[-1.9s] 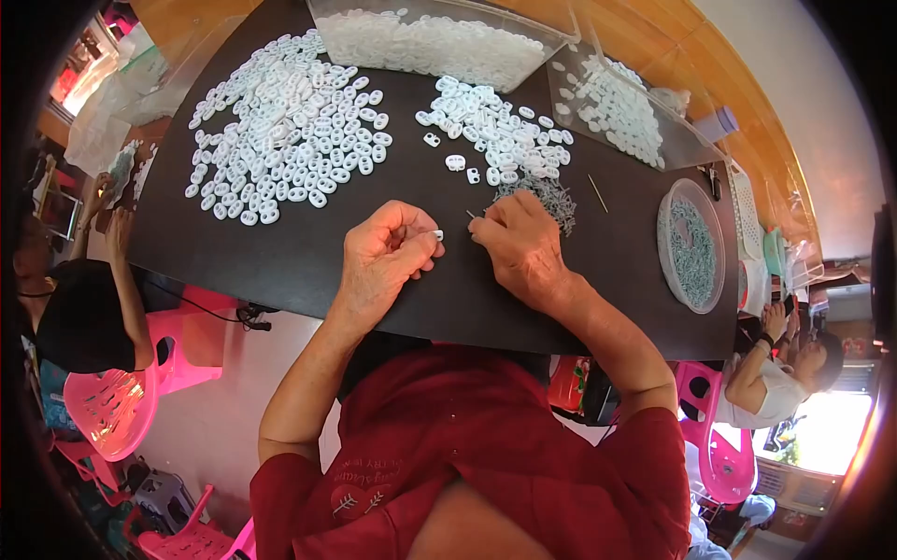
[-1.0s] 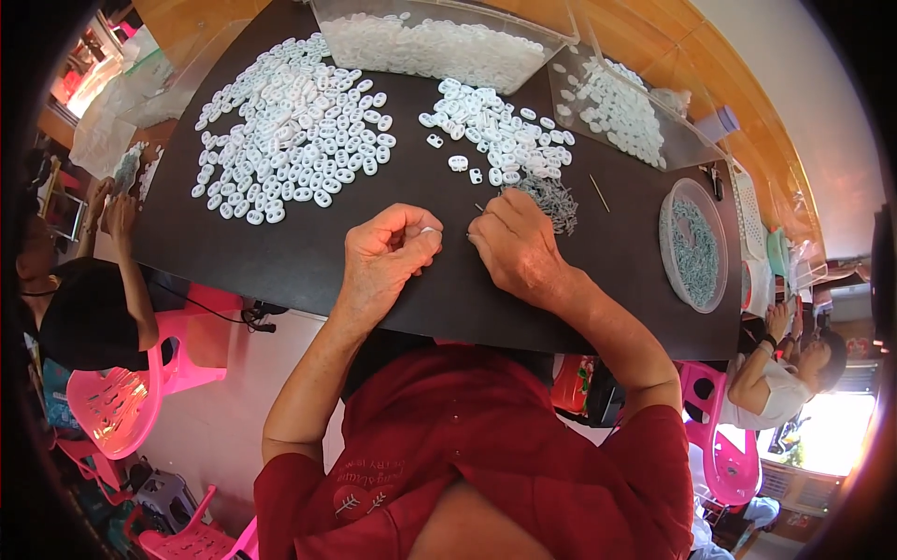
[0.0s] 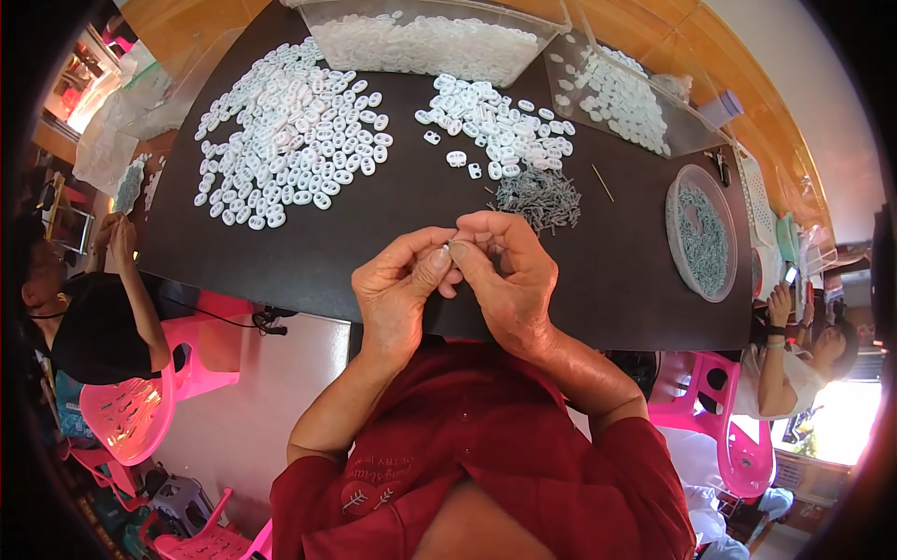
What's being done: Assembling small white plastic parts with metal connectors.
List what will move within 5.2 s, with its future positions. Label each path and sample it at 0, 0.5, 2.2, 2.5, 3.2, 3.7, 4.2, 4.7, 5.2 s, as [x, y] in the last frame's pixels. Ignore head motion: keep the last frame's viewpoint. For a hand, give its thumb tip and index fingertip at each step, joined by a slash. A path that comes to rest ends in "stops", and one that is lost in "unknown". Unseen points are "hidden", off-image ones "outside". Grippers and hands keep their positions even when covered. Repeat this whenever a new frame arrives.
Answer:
small white plastic insert: [444, 248] [440, 248] [435, 246] [438, 249] [426, 243] [433, 245] [433, 246] [425, 240] [430, 245]
white oval two-hole plastic shell: hidden hidden hidden hidden hidden hidden [456, 143] [472, 224] [461, 242]
left hand: [447, 254]/[451, 238] [436, 247]/[442, 242] [433, 252]/[440, 244] [437, 254]/[443, 246] [421, 248]/[429, 237] [427, 249]/[434, 241] [428, 251]/[433, 241] [421, 243]/[429, 237] [425, 245]/[435, 242]
right hand: [461, 249]/[466, 228] [470, 257]/[468, 236] [454, 254]/[452, 247] [454, 255]/[453, 255] [490, 152]/[484, 142] [462, 126]/[453, 121] [463, 151]/[468, 140] [475, 228]/[463, 206] [469, 249]/[462, 229]

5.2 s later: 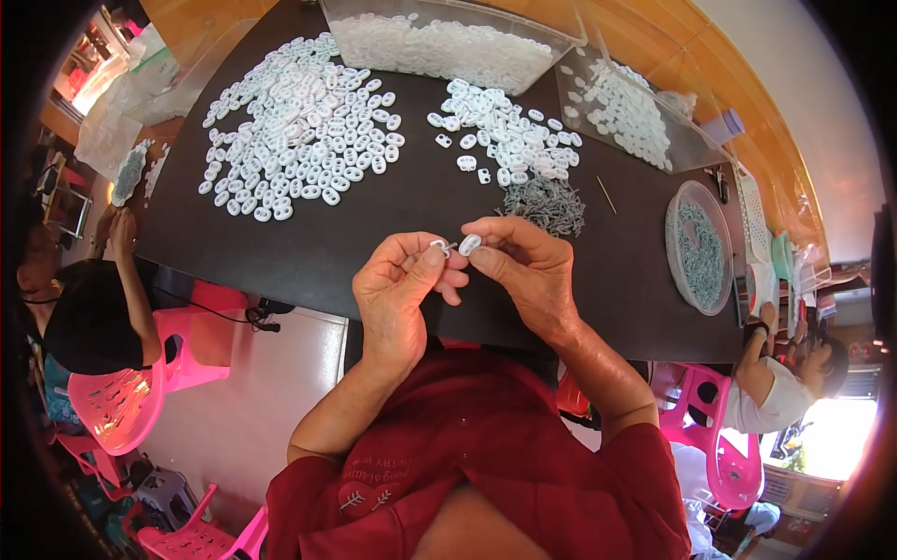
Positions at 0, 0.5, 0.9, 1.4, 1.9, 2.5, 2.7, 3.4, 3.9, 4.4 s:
white oval two-hole plastic shell: [469, 245] [470, 252] [468, 251] [466, 252] [471, 257] [469, 253] [466, 250] [459, 255] [455, 257] [448, 257]
left hand: [435, 246]/[444, 243] [439, 251]/[448, 248] [432, 249]/[442, 246] [428, 249]/[434, 243] [436, 256]/[443, 247] [437, 265]/[441, 247] stops
right hand: [477, 252]/[470, 232] [478, 260]/[471, 234] [480, 258]/[472, 237] [481, 257]/[474, 242] [481, 257]/[472, 241] [479, 249]/[471, 238] [476, 247]/[463, 236] [471, 251]/[456, 237] [469, 255]/[463, 242] [466, 258]/[456, 247]

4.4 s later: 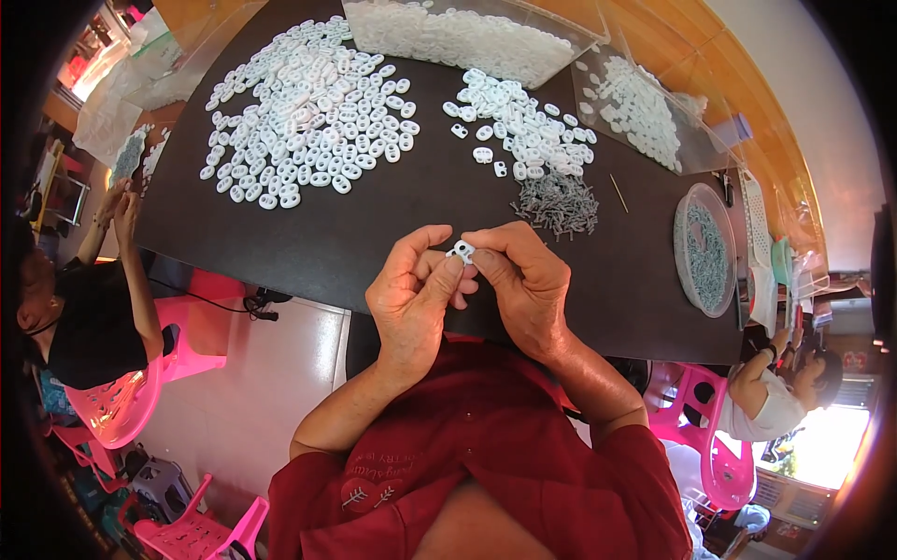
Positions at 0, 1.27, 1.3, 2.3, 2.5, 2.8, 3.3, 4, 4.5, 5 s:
small white plastic insert: [455, 256] [461, 261] [461, 261] [460, 268] [459, 270] [456, 264] [452, 272] [459, 281] hidden hidden
white oval two-hole plastic shell: [464, 251] [464, 250] [464, 250] [462, 257] [459, 258] [456, 257] [453, 265] [459, 277] [619, 162] hidden
left hand: [454, 261]/[449, 230] [445, 245]/[453, 235] [446, 245]/[453, 235] [447, 264]/[452, 233] [443, 263]/[450, 238] [437, 259]/[446, 240] [431, 269]/[444, 250] [442, 277]/[450, 260] [441, 254]/[443, 224] [435, 129]/[447, 124]
right hand: [482, 253]/[472, 241] [468, 266]/[468, 235] [470, 265]/[471, 233] [462, 275]/[471, 241] [459, 274]/[470, 242] [454, 274]/[467, 244] [447, 281]/[464, 250] [453, 282]/[469, 261] [627, 171]/[633, 160] [687, 112]/[692, 101]

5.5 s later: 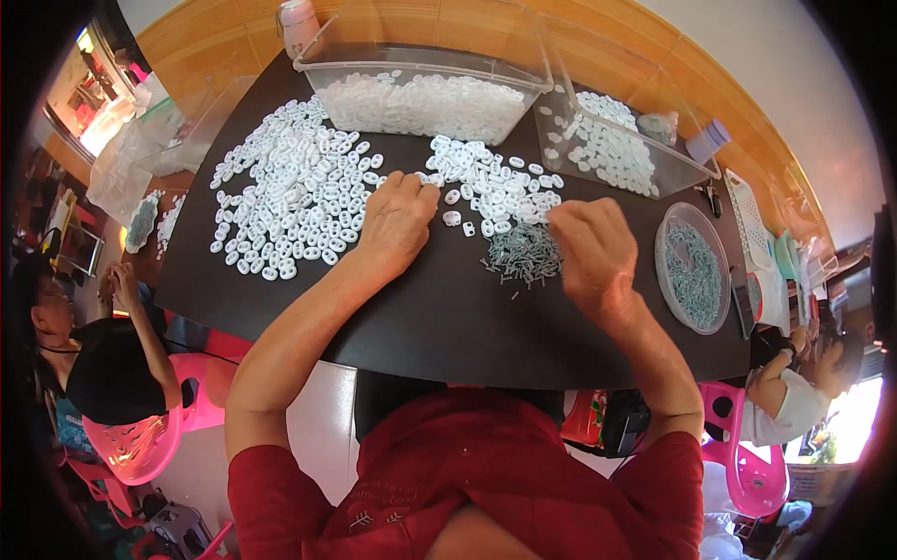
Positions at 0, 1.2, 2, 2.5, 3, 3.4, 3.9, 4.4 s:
small white plastic insert: hidden [448, 280] [443, 277] [452, 269] [440, 270] [429, 279] stops
white oval two-hole plastic shell: [451, 218] [454, 218] [436, 255] [458, 247] [456, 262] [450, 285] stops
left hand: [424, 213]/[430, 205] [448, 275]/[449, 279] [441, 275]/[444, 270] [447, 269]/[446, 261] [437, 271]/[443, 259] [428, 279]/[432, 267] [430, 279]/[435, 271] [432, 283]/[437, 275]
right hand: [563, 226]/[557, 216] [466, 217]/[463, 212] [453, 256]/[450, 249] [471, 247]/[467, 240] [469, 265]/[463, 249] [465, 280]/[460, 272] [505, 260]/[501, 254] [507, 270]/[504, 272]

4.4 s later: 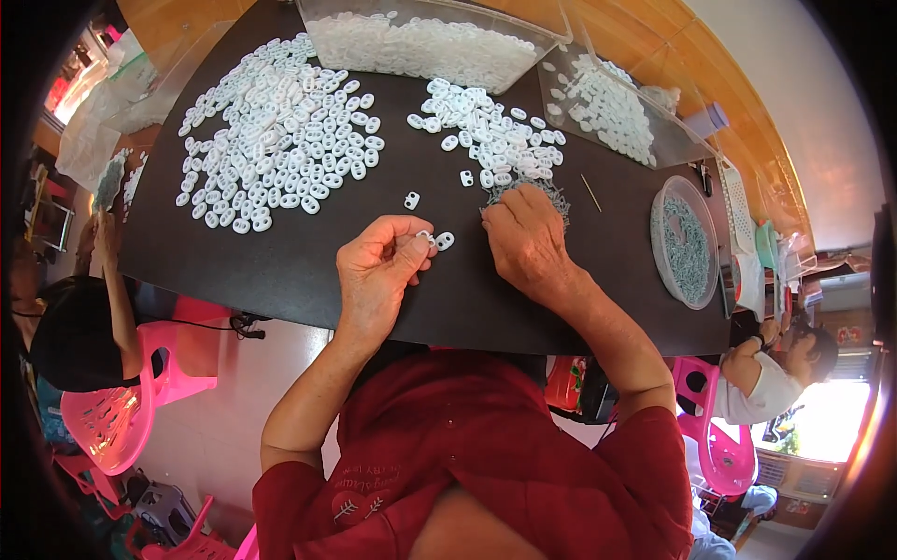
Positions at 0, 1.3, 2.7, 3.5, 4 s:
small white plastic insert: [426, 238] [425, 241] [469, 308] [462, 320] [452, 315]
small grey metal spring: hidden hidden [478, 308] [471, 321] [458, 315]
left hand: [424, 238]/[429, 228] [423, 241]/[426, 233] [473, 311]/[475, 305] [462, 326]/[465, 321] [452, 319]/[455, 311]
right hand: [502, 227]/[500, 228] [516, 254]/[522, 252] [487, 308]/[491, 295] [477, 321]/[483, 311] [464, 312]/[468, 301]

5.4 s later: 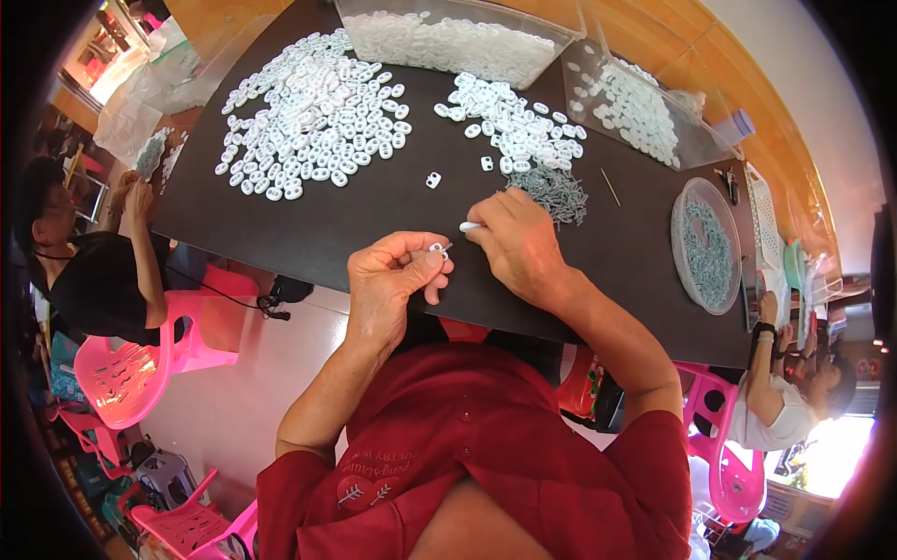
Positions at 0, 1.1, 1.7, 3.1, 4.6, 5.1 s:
small white plastic insert: [437, 251] [452, 249] [450, 249] [457, 253] [451, 261] [445, 264]
white oval two-hole plastic shell: [471, 227] [472, 229] [462, 234] [456, 243] [454, 254] [447, 256]
right hand: [479, 229]/[479, 222] [487, 229]/[485, 224] [477, 235]/[478, 229] [461, 265]/[469, 236] [454, 269]/[465, 245] [447, 275]/[457, 245]

